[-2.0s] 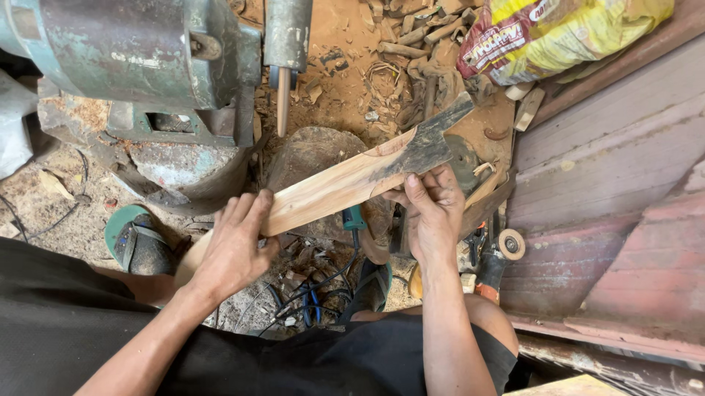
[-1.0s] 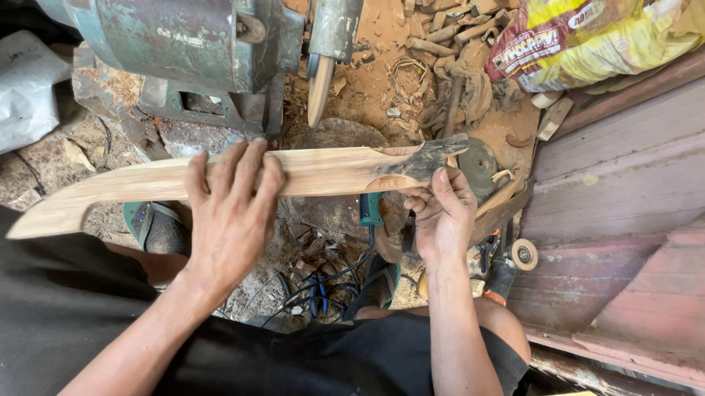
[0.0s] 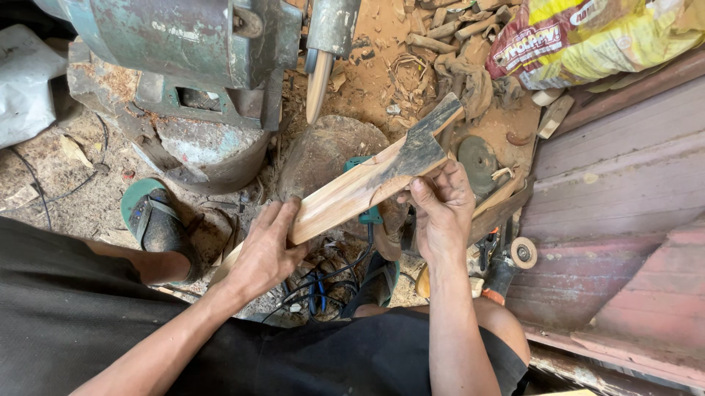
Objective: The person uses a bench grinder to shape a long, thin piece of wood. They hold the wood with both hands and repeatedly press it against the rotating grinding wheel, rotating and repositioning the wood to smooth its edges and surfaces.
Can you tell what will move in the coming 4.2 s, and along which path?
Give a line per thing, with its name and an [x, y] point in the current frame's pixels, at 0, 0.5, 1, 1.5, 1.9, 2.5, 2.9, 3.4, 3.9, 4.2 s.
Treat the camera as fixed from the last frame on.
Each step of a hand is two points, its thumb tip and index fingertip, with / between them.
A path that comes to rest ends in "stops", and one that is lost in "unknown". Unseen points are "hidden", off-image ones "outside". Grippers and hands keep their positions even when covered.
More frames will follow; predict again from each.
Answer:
long carved wooden piece: [324, 209] [329, 212] [331, 217] [332, 215] [331, 215] [328, 218] [322, 218] [331, 205] [324, 196] [327, 193]
left hand: [305, 249]/[300, 204] [318, 234]/[304, 210] [328, 256]/[308, 219] [322, 243]/[313, 226] [322, 242]/[315, 223] [337, 248]/[322, 206] [329, 250]/[314, 207] [337, 233]/[313, 193] [332, 222]/[303, 188] [337, 219]/[309, 186]
right hand: [416, 179]/[428, 162] [421, 176]/[429, 154] [413, 179]/[421, 156] [415, 175]/[422, 154] [413, 175]/[418, 156] [369, 188]/[372, 170] [369, 187]/[370, 161] [363, 166]/[354, 145] [346, 151]/[340, 133] [342, 154]/[339, 134]

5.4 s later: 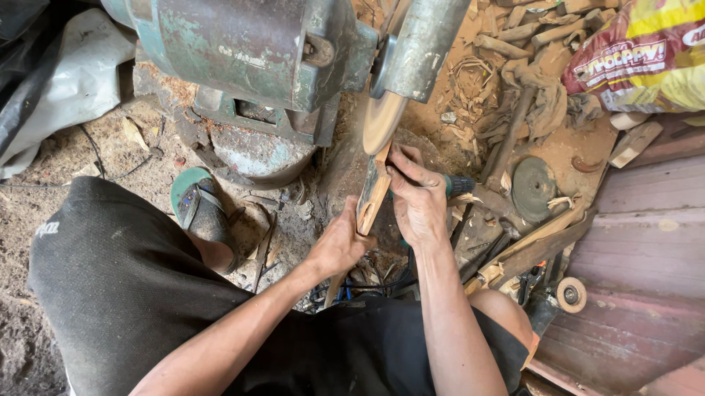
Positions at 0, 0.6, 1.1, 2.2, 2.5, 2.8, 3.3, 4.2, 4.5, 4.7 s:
long carved wooden piece: [367, 211] [363, 208] [360, 218] [366, 196] [367, 192] [370, 190] [365, 194] [359, 204] [370, 202] [370, 198]
left hand: [367, 238]/[352, 198] [364, 235]/[357, 198] [355, 245]/[352, 209] [366, 221]/[358, 182] [372, 213]/[363, 179] [375, 213]/[363, 174] [370, 215]/[362, 176] [365, 227]/[356, 185] [359, 228]/[356, 194] [368, 221]/[370, 192]
right hand: [388, 175]/[392, 150] [391, 166]/[393, 145] [386, 179]/[389, 154] [403, 149]/[403, 120] [403, 138]/[404, 110] [406, 135]/[410, 107] [398, 142]/[406, 116] [392, 158]/[401, 129] [418, 165]/[415, 132] [409, 157]/[415, 122]

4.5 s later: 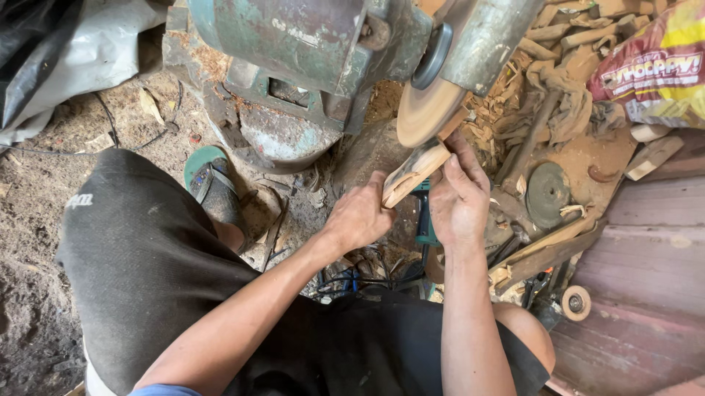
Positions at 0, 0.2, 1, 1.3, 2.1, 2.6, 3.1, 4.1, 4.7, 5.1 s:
long carved wooden piece: [394, 192] [395, 188] [396, 181] [392, 186] [383, 191] [380, 203] [391, 192] [378, 194] [373, 202] [370, 201]
left hand: [380, 218]/[378, 183] [391, 211]/[393, 183] [406, 199]/[396, 171] [398, 204]/[386, 169] [386, 215]/[383, 177] [380, 222]/[382, 197] [382, 215]/[378, 176] [376, 215]/[368, 179] [373, 223]/[359, 185] [370, 223]/[363, 193]
right hand: [451, 158]/[447, 124] [442, 149]/[448, 114] [441, 130]/[447, 100] [433, 135]/[442, 104] [422, 149]/[434, 118] [418, 167]/[432, 130] [435, 157]/[440, 119] [416, 161]/[424, 127] [407, 169]/[412, 137] [403, 173]/[410, 137]

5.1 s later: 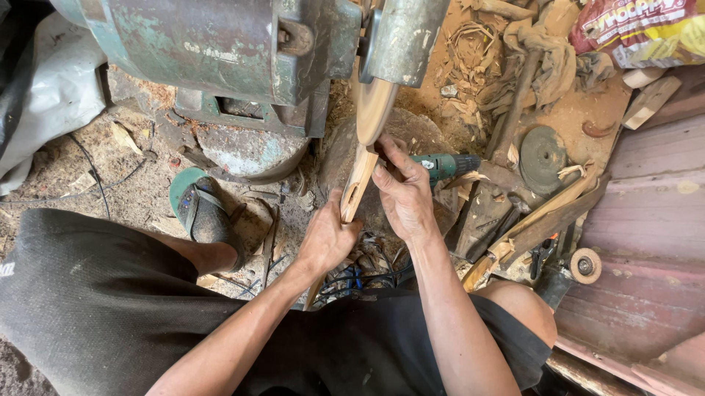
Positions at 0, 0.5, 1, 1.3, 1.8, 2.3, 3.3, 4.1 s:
long carved wooden piece: [349, 206] [349, 208] [354, 213] [365, 206] [364, 189] [362, 191] [356, 195] [351, 199]
left hand: [354, 227]/[345, 196] [353, 230]/[342, 195] [346, 238]/[340, 202] [350, 229]/[346, 198] [357, 212]/[347, 176] [351, 211]/[348, 179] [347, 218]/[343, 183] [348, 221]/[339, 187]
right hand: [375, 173]/[378, 134] [373, 177]/[377, 139] [386, 187]/[384, 150] [413, 183]/[409, 140] [404, 154]/[399, 113] [400, 156]/[398, 117] [389, 162]/[388, 129] [382, 170]/[383, 140]

